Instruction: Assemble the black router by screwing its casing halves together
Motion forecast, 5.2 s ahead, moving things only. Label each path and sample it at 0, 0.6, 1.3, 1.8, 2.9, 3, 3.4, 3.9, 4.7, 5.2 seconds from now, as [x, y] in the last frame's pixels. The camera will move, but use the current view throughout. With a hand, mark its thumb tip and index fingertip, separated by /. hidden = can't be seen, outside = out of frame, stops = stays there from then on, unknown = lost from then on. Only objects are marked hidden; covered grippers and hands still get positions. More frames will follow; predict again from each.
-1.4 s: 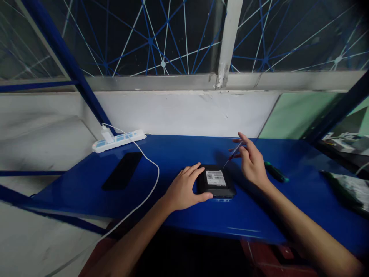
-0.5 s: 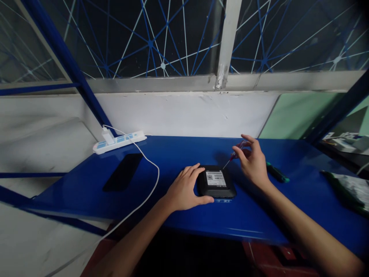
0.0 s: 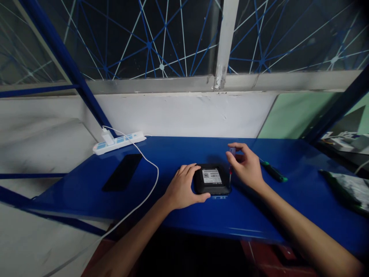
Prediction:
right hand: [228, 153]/[229, 147] [230, 152]/[233, 146] [228, 153]/[231, 147] [229, 151]/[230, 144] [236, 148]/[229, 140] [232, 150]/[229, 141] [235, 148]/[228, 142] [232, 150]/[228, 145] [235, 150]/[227, 143] [231, 152]/[226, 143]

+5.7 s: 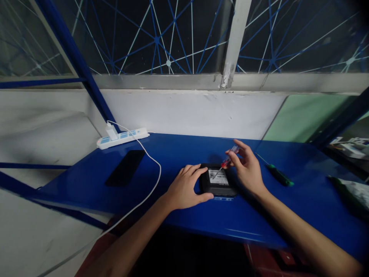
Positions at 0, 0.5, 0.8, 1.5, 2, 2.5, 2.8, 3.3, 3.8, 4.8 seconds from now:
small screwdriver with clear blue and red handle: [225, 163] [221, 165] [220, 164] [222, 165] [220, 166] [220, 166] [220, 166] [220, 166] [221, 166] [231, 158]
right hand: [231, 153]/[234, 141] [226, 159]/[226, 145] [230, 155]/[226, 144] [226, 156]/[225, 150] [230, 156]/[226, 143] [230, 155]/[225, 146] [227, 157]/[225, 145] [231, 157]/[225, 143] [227, 157]/[224, 147] [236, 149]/[242, 139]

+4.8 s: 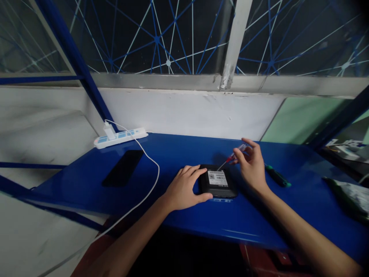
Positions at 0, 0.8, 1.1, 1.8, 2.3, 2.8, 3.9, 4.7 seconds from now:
right hand: [235, 150]/[241, 139] [241, 146]/[243, 142] [242, 146]/[244, 142] [238, 148]/[243, 142] [238, 148]/[241, 139] [241, 148]/[244, 137] [238, 148]/[239, 141] [242, 146]/[242, 138]

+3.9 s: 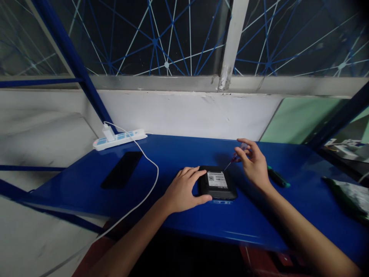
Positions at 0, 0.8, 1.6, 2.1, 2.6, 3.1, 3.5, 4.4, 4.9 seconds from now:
small screwdriver with clear blue and red handle: [235, 158] [234, 157] [233, 167] stops
right hand: [236, 149]/[237, 141] [240, 147]/[240, 138] [231, 152]/[231, 144] [233, 151]/[233, 144] [231, 152]/[231, 146] stops

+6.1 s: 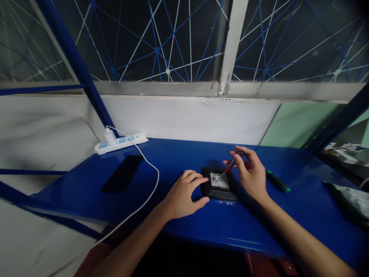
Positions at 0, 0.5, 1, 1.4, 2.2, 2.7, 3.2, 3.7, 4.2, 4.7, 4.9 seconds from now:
small screwdriver with clear blue and red handle: [227, 168] [223, 170] [223, 169] [222, 170] [220, 170] [221, 170] [220, 171] [221, 170] [221, 170] [232, 163] [242, 169]
right hand: [236, 156]/[235, 148] [227, 160]/[228, 154] [231, 159]/[226, 151] [227, 161]/[224, 152] [225, 161]/[225, 153] [226, 161]/[226, 152] [225, 161]/[225, 154] [229, 159]/[226, 151] [232, 157]/[228, 150] [236, 154]/[243, 142] [239, 155]/[241, 149]

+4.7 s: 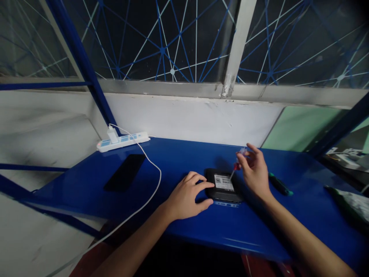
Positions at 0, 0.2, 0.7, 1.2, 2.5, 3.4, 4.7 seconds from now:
black router with white label: [224, 186] [223, 186] [223, 186] [223, 186] [216, 188] stops
small screwdriver with clear blue and red handle: [237, 165] [245, 171] [243, 180] [244, 177] stops
screwdriver with green and black handle: [276, 182] [276, 182] [276, 182] [281, 184] [269, 182] [270, 188] [265, 202]
left hand: [211, 202]/[215, 187] [211, 203]/[215, 185] [211, 202]/[217, 186] [210, 201]/[215, 187] [214, 204]/[208, 179] [213, 204]/[208, 175] [212, 205]/[204, 165]
right hand: [240, 156]/[247, 144] [242, 157]/[243, 151] [241, 162]/[244, 158] [277, 187]/[284, 186] [275, 174]/[275, 164] [275, 183]/[276, 172] [273, 208]/[270, 201]

